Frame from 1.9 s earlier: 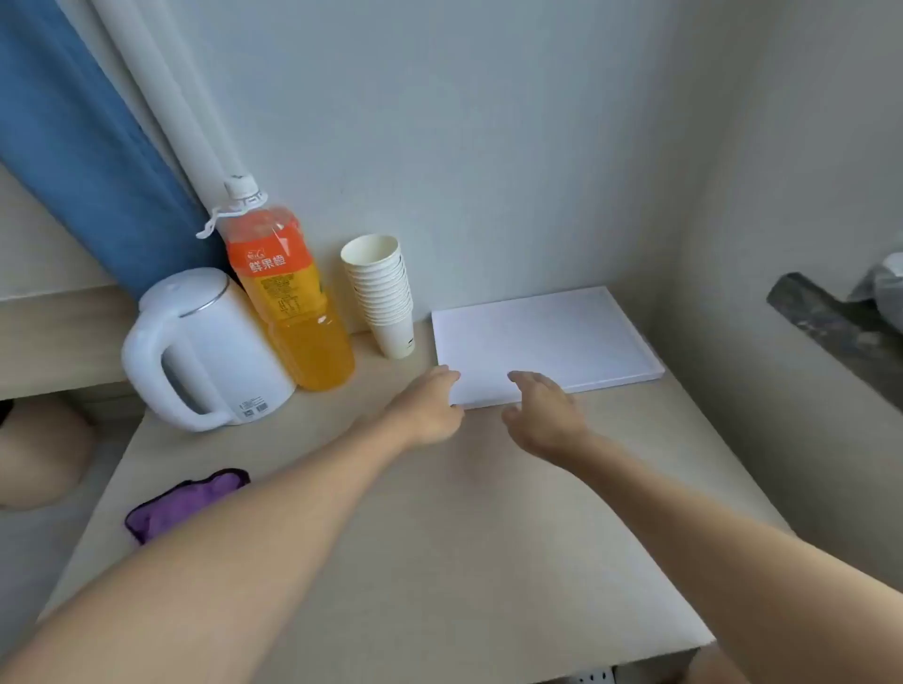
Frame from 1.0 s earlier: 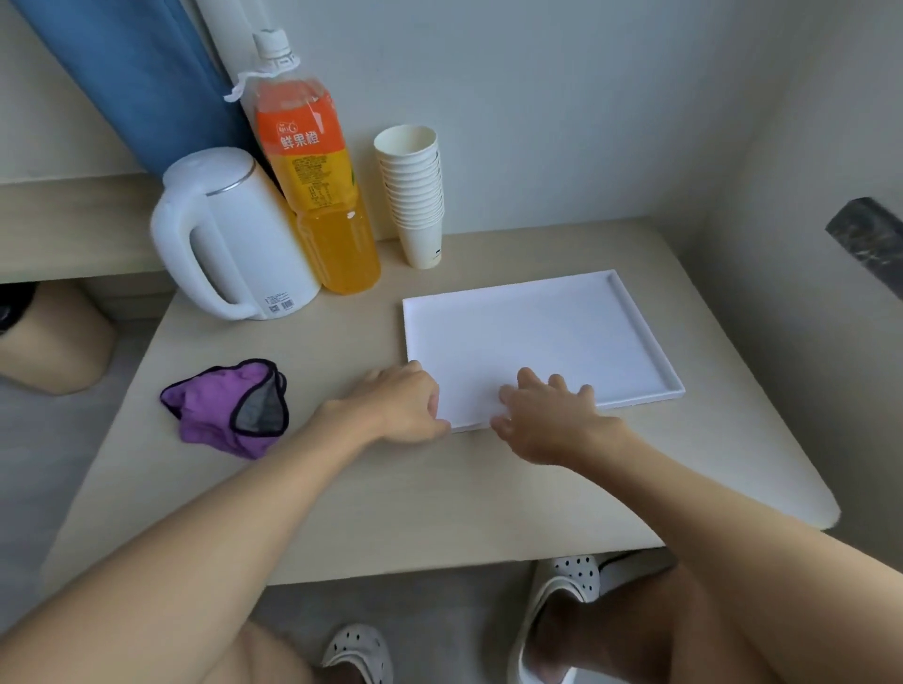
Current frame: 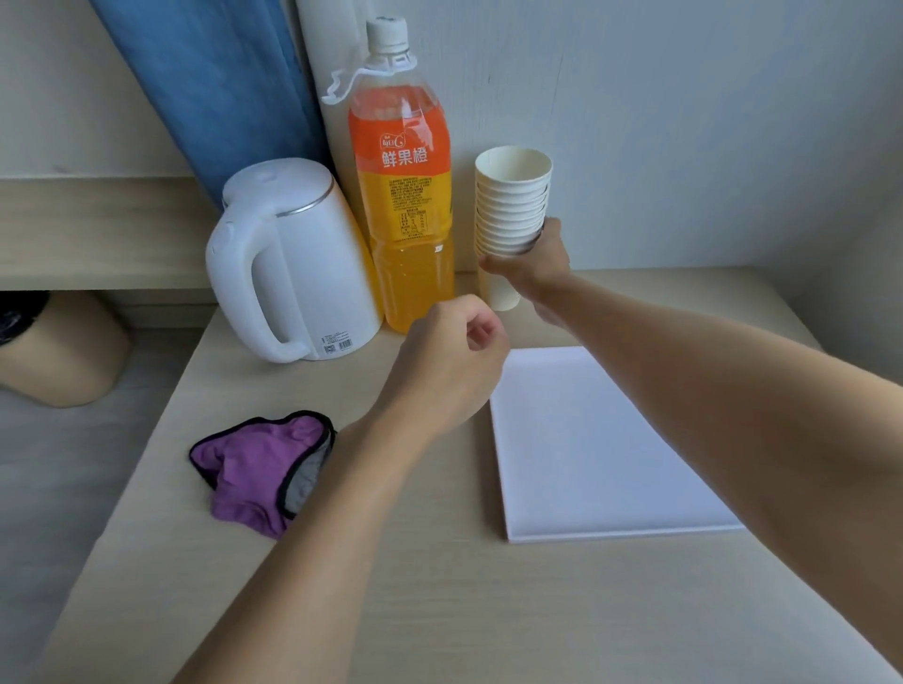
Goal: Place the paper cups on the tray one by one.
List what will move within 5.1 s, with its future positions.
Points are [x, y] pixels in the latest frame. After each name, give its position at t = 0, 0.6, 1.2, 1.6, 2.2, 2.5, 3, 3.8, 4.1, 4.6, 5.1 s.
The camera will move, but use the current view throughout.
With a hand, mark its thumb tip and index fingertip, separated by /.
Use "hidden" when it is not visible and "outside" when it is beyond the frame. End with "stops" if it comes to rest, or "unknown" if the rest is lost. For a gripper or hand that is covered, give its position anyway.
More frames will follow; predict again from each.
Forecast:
stack of white paper cups: [508, 226] [547, 336] [480, 346] [444, 368] [441, 364] [438, 367] [422, 363] [489, 394] [487, 413] [479, 403] [482, 402]
white paper cup: hidden hidden hidden [607, 291] [548, 355] [534, 359] [538, 347] stops
white paper cup: hidden hidden hidden hidden hidden hidden hidden hidden [582, 304] [624, 353] [607, 362]
left hand: [493, 331]/[505, 342] [594, 322]/[495, 213] [564, 364]/[512, 249] [516, 335]/[451, 240] [517, 325]/[442, 236] [515, 331]/[444, 243] [501, 319]/[425, 234] [588, 381]/[530, 296] [586, 404]/[535, 309] [564, 370]/[502, 281] [567, 371]/[502, 279]
right hand: [479, 261]/[524, 232] [507, 373]/[529, 323] [588, 309]/[556, 331] [624, 281]/[624, 299] [527, 410]/[579, 330] [531, 398]/[551, 362] [528, 405]/[535, 389] [573, 350]/[552, 362] [650, 311]/[622, 321] [627, 362]/[634, 361] [600, 396]/[630, 367]

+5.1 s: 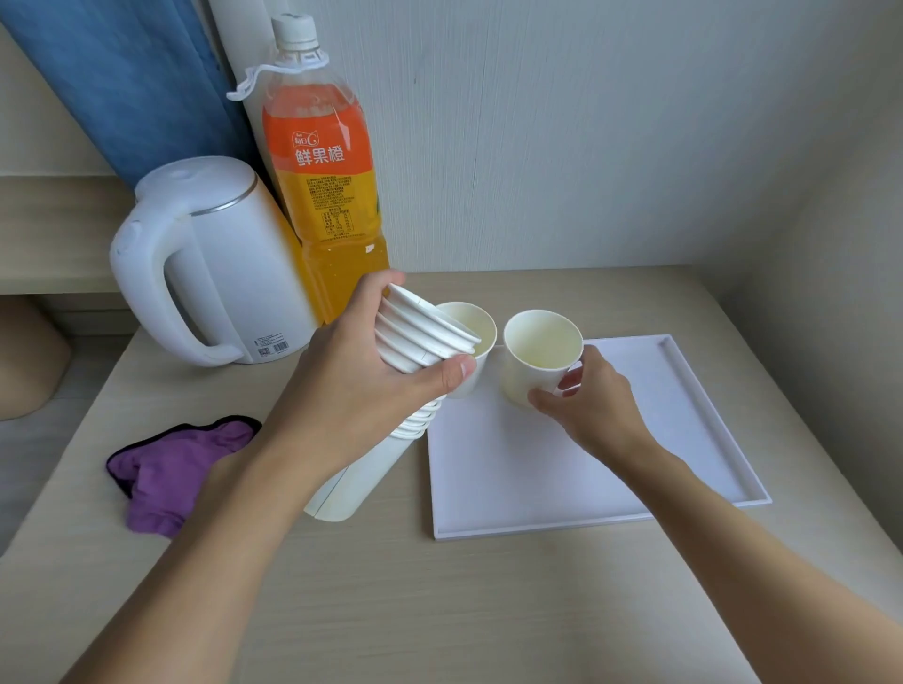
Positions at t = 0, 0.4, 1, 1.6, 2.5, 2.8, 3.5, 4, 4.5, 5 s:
stack of white paper cups: [387, 399] [388, 400] [396, 404] [428, 423] [443, 431] [440, 431] [438, 435] [438, 430] [443, 432] [450, 436]
white paper cup: [538, 358] [533, 346] [530, 347] [535, 339] stops
white paper cup: hidden hidden hidden hidden [648, 383] [635, 379] [615, 362] [606, 354] [607, 351] [629, 353]
left hand: [472, 366]/[416, 277] [472, 371]/[417, 281] [483, 370]/[425, 280] [534, 398]/[473, 334] [549, 396]/[482, 324] [544, 396]/[477, 318] [541, 402]/[476, 321] [536, 395]/[475, 322] [544, 397]/[483, 323] [554, 402]/[494, 328]
right hand: [532, 392]/[562, 363] [523, 382]/[556, 362] [520, 388]/[550, 366] [519, 376]/[498, 391] [630, 351]/[647, 356] [595, 386]/[660, 341] [593, 382]/[627, 374] [594, 375]/[625, 367] [591, 369]/[625, 357] [585, 389]/[621, 378]

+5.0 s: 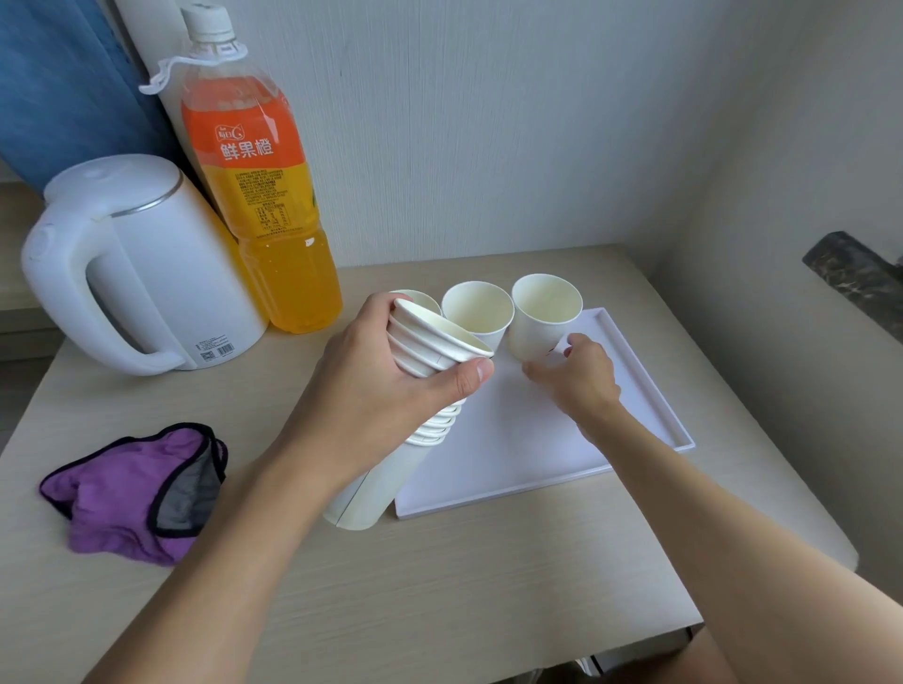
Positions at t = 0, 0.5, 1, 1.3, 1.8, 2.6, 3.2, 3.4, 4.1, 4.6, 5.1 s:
stack of white paper cups: [399, 412] [407, 407] [427, 420] [444, 403] [454, 399] [454, 398] [454, 398] [453, 399] [451, 400] stops
white paper cup: hidden hidden [570, 284] [610, 349] [613, 347] [608, 325] [604, 313] stops
left hand: [490, 368]/[434, 308] [511, 374]/[446, 313] [530, 381]/[461, 313] [534, 360]/[463, 293] [537, 356]/[467, 285] [529, 355]/[465, 291] [529, 357]/[468, 290] [530, 358]/[467, 293] [532, 360]/[470, 295] [539, 365]/[468, 291] [534, 377]/[451, 276]
right hand: [531, 364]/[563, 351] [479, 342]/[467, 374] [577, 284]/[617, 253] [590, 354]/[638, 311] [585, 374]/[620, 358] [582, 353]/[620, 360] [585, 349]/[623, 341] [586, 345]/[618, 343] [588, 343]/[618, 341] [600, 314]/[599, 312] [473, 348]/[496, 337]

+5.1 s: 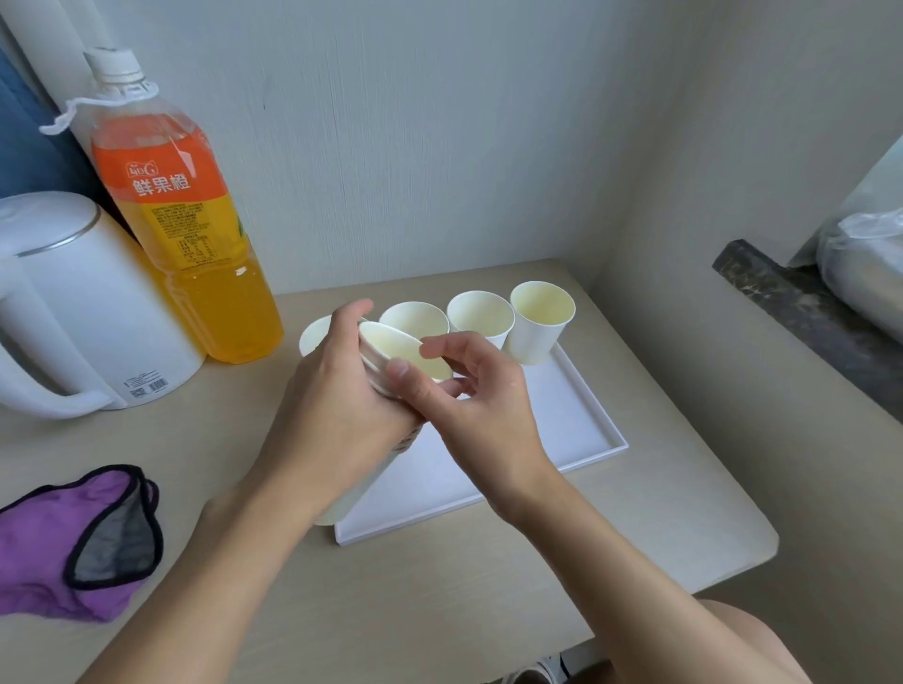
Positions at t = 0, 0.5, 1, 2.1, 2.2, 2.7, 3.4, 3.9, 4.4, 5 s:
stack of white paper cups: [371, 420] [358, 444] [300, 427] [274, 425] [272, 423] [273, 423] [312, 398] [324, 407] [297, 433] [294, 447]
white paper cup: hidden [414, 340] [452, 359] [391, 401] [391, 401] [390, 400] [344, 418] stops
white paper cup: hidden hidden hidden hidden hidden hidden hidden [332, 371] [443, 309] [475, 388]
left hand: [455, 393]/[374, 299] [454, 385]/[407, 344] [389, 353]/[326, 298] [336, 334]/[291, 304] [334, 331]/[290, 302] [336, 333]/[291, 302] [411, 405]/[317, 285] [408, 414]/[316, 298] [376, 391]/[318, 321] [374, 379]/[323, 328]
right hand: [390, 369]/[415, 356] [434, 333]/[469, 303] [438, 375]/[477, 334] [384, 440]/[420, 403] [384, 436]/[421, 401] [382, 435]/[422, 409] [349, 392]/[346, 378] [359, 387]/[383, 414] [429, 340]/[502, 274] [463, 419]/[529, 336]

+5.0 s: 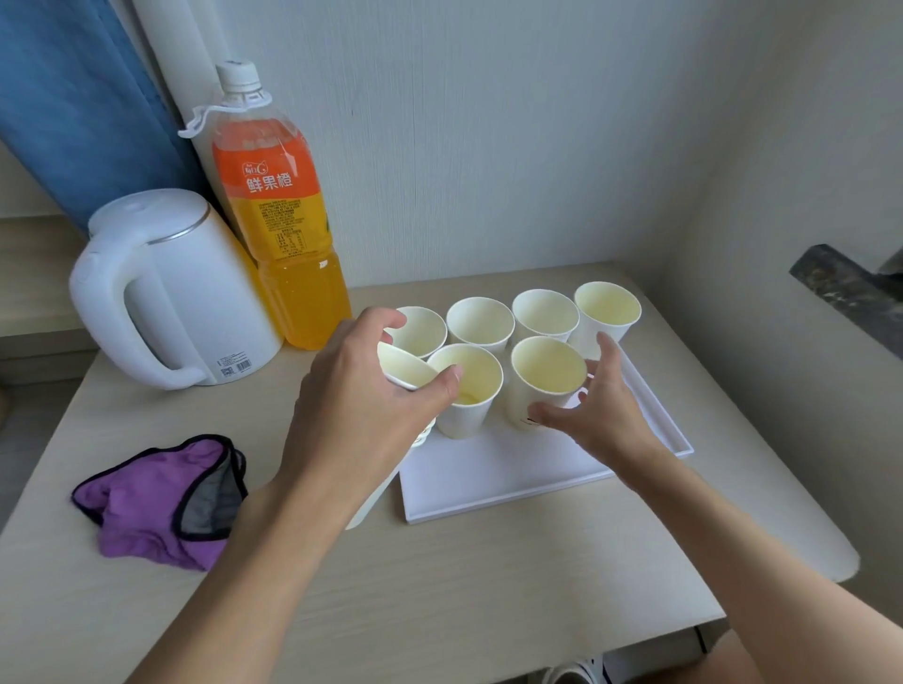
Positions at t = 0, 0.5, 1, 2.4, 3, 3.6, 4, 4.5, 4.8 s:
stack of white paper cups: [384, 423] [391, 422] [394, 426] [447, 416] [433, 380] [439, 387] [458, 386] stops
white paper cup: hidden hidden hidden hidden hidden [519, 318] [651, 333] [604, 370] [608, 373]
left hand: [459, 364]/[410, 316] [465, 368]/[415, 316] [471, 374]/[425, 326] [516, 450]/[480, 298] [510, 403]/[440, 292] [517, 401]/[454, 309] [542, 402]/[468, 303] [547, 410]/[476, 314] [543, 410]/[475, 314]
right hand: [527, 412]/[594, 335] [519, 417]/[550, 378] [515, 415]/[548, 378] [456, 405]/[449, 373] [498, 357]/[494, 324] [516, 336]/[516, 311] [619, 345]/[700, 301] [582, 392]/[634, 347] [579, 405]/[611, 377]

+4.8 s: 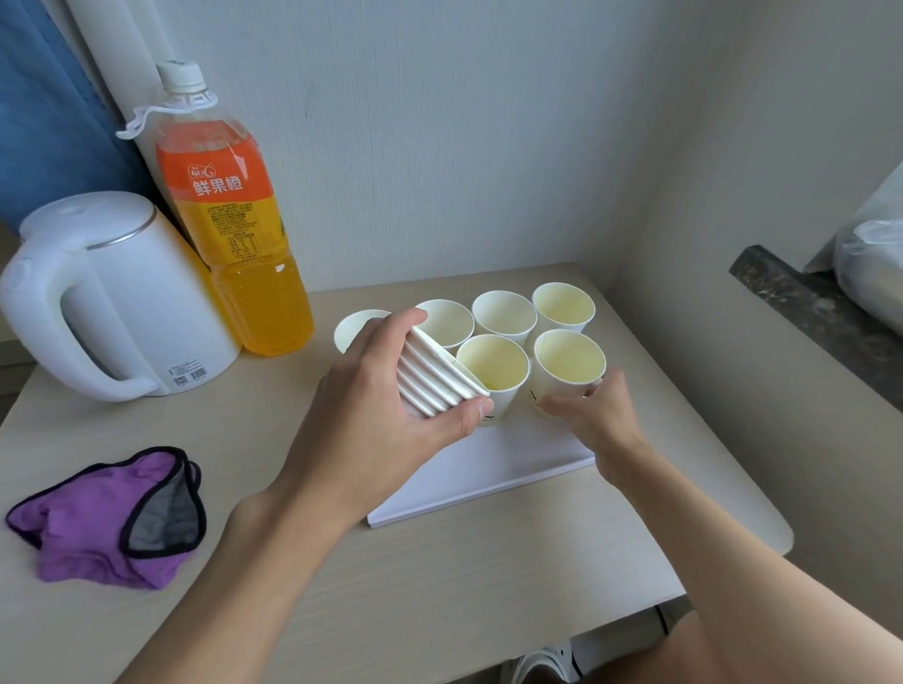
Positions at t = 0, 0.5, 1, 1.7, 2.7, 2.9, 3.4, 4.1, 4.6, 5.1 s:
stack of white paper cups: [416, 392] [416, 392] [413, 393] [415, 391] [351, 409] [350, 408] [351, 410] [360, 412] [365, 412] [373, 405]
left hand: [494, 408]/[429, 316] [488, 408]/[428, 318] [485, 410]/[409, 301] [494, 414]/[435, 331] [430, 381]/[378, 316] [428, 379]/[376, 315] [428, 383]/[377, 319] [439, 387]/[387, 321] [441, 388]/[393, 324] [452, 397]/[395, 312]
right hand: [538, 403]/[568, 375] [527, 391]/[562, 370] [576, 373]/[593, 351] [454, 387]/[480, 407] [460, 468]/[500, 390] [463, 466]/[499, 391] [443, 479]/[492, 389] [450, 463]/[503, 386] [454, 462]/[500, 390] [484, 406]/[521, 362]

